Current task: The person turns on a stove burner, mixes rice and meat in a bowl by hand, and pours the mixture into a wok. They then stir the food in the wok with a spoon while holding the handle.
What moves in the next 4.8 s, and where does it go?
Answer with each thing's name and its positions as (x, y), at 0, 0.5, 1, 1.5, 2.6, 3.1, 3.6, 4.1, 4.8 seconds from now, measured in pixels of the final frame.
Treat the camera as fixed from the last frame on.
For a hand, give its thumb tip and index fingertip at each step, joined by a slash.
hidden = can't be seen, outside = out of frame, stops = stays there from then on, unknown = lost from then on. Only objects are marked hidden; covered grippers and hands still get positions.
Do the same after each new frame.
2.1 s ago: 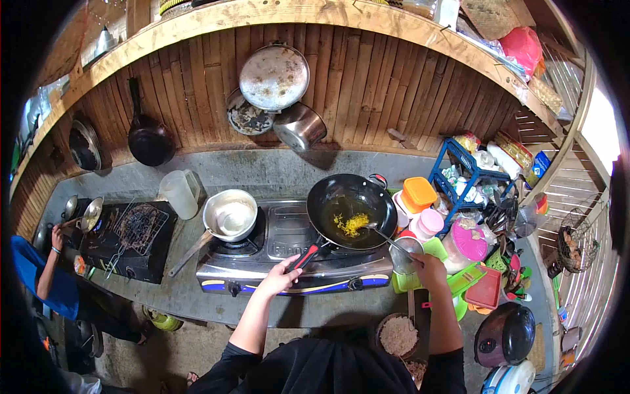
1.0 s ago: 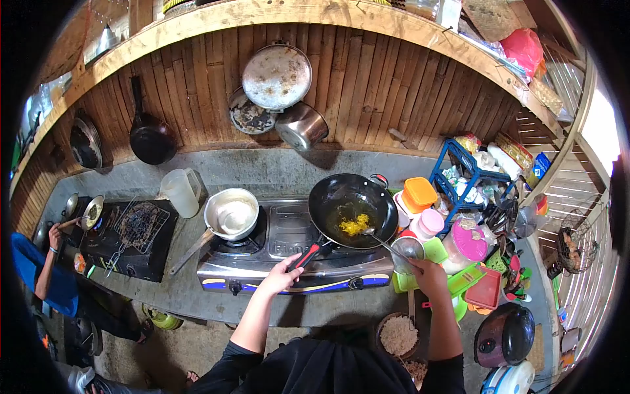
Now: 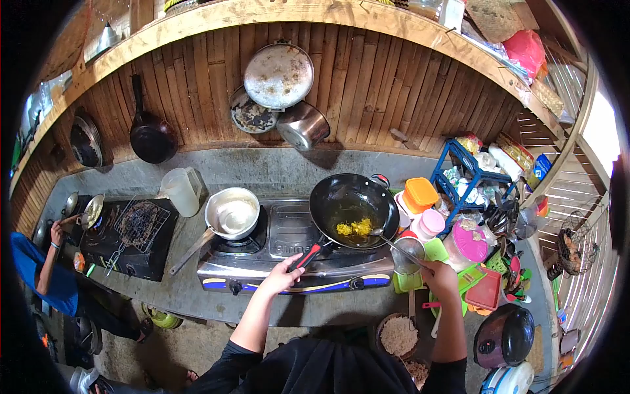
long metal spoon: (398, 247) (379, 234) (378, 244) (395, 246) (400, 246) (375, 238) (383, 239) (394, 244) (388, 241)
right hand: (423, 271)/(422, 262) (401, 262)/(400, 253) (403, 266)/(401, 256) (419, 268)/(418, 260) (427, 269)/(426, 260) (395, 260)/(393, 251) (406, 261)/(405, 252) (419, 266)/(418, 257) (410, 264)/(409, 254)

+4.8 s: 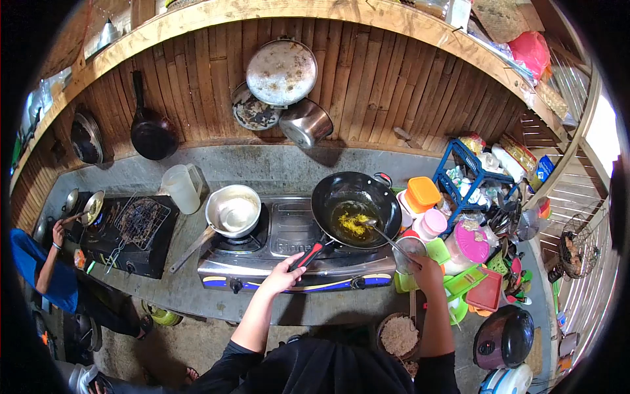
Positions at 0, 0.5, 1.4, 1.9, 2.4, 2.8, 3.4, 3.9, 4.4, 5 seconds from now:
long metal spoon: (391, 241) (397, 244) (397, 246) (377, 239) (383, 240) (403, 249) (370, 232) (400, 244) (383, 234) (395, 248)
right hand: (412, 264)/(411, 255) (424, 269)/(423, 260) (425, 271)/(425, 261) (396, 263)/(396, 253) (403, 263)/(402, 253) (429, 272)/(427, 263) (386, 255)/(386, 245) (426, 267)/(424, 258) (403, 255)/(401, 247) (420, 270)/(419, 261)

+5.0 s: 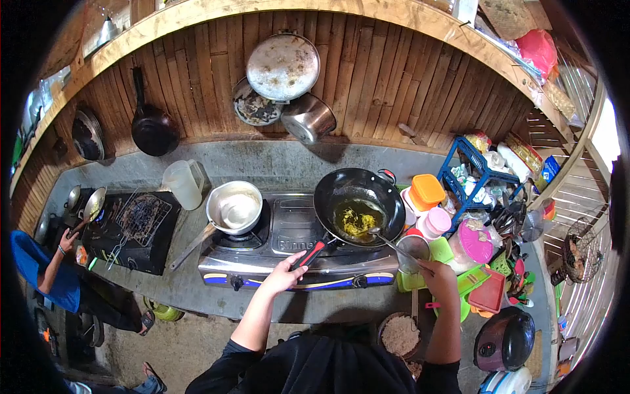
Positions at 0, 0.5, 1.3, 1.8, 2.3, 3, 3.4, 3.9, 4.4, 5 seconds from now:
long metal spoon: (398, 248) (387, 242) (394, 248) (386, 247) (378, 235) (401, 250) (381, 233) (396, 249) (398, 248) (381, 240)
right hand: (423, 271)/(422, 261) (412, 267)/(411, 257) (420, 271)/(419, 260) (410, 274)/(409, 264) (398, 261)/(397, 250) (428, 275)/(426, 266) (400, 259)/(400, 250) (420, 271)/(418, 261) (421, 271)/(421, 262) (402, 263)/(402, 254)

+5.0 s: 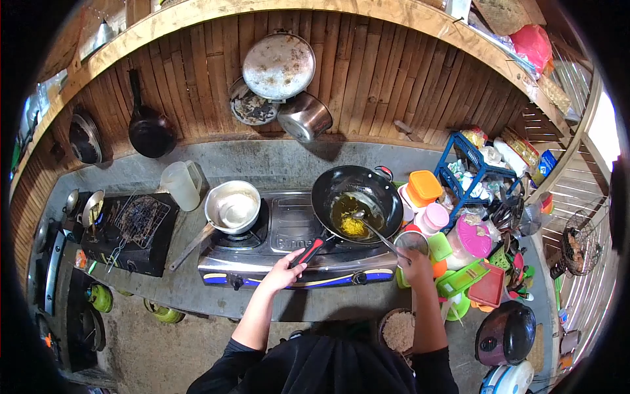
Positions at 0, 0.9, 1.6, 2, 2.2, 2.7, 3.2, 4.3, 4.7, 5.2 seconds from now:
long metal spoon: (379, 235) (378, 237) (397, 244) (396, 246) (381, 237) (381, 240) (407, 246) (406, 247) (375, 235) (388, 238)
right hand: (401, 259)/(401, 249) (401, 263)/(400, 253) (420, 268)/(419, 256) (421, 268)/(419, 258) (404, 261)/(403, 251) (407, 264)/(405, 255) (433, 267)/(430, 256) (430, 270)/(429, 259) (399, 262)/(397, 251) (410, 261)/(408, 251)

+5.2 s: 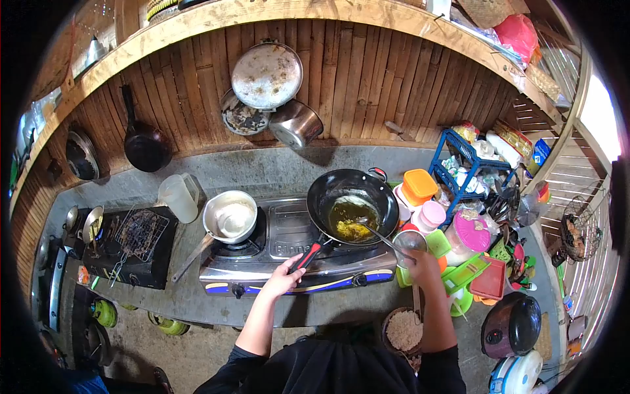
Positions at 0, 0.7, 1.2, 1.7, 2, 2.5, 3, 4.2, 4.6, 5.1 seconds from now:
long metal spoon: (384, 238) (383, 233) (389, 238) (400, 241) (378, 227) (398, 242) (393, 242) (397, 242) (372, 226) (403, 242)
right hand: (407, 259)/(405, 250) (404, 256)/(403, 247) (412, 261)/(411, 251) (424, 262)/(423, 254) (398, 252)/(398, 243) (422, 262)/(420, 253) (417, 261)/(415, 252) (421, 263)/(420, 254) (392, 250)/(392, 240) (428, 259)/(427, 252)

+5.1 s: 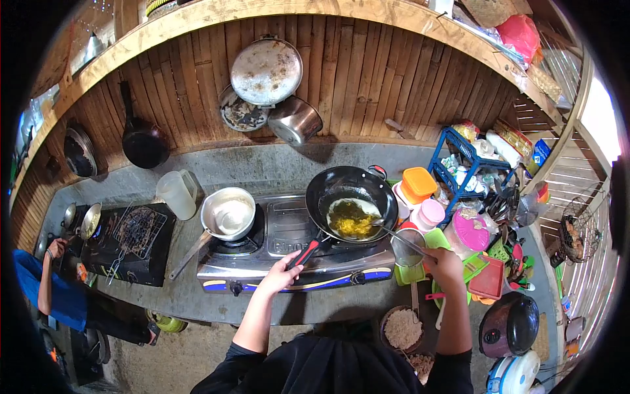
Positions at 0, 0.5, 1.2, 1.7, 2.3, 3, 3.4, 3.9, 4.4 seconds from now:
long metal spoon: (403, 240) (381, 234) (395, 239) (388, 232) (381, 235) (388, 235) (386, 224) (394, 238) (392, 242)
right hand: (427, 258)/(426, 251) (404, 258)/(403, 249) (421, 258)/(419, 250) (408, 253)/(408, 245) (407, 255)/(404, 247) (410, 256)/(409, 247) (401, 244)/(400, 235) (419, 258)/(418, 249) (417, 262)/(415, 254)

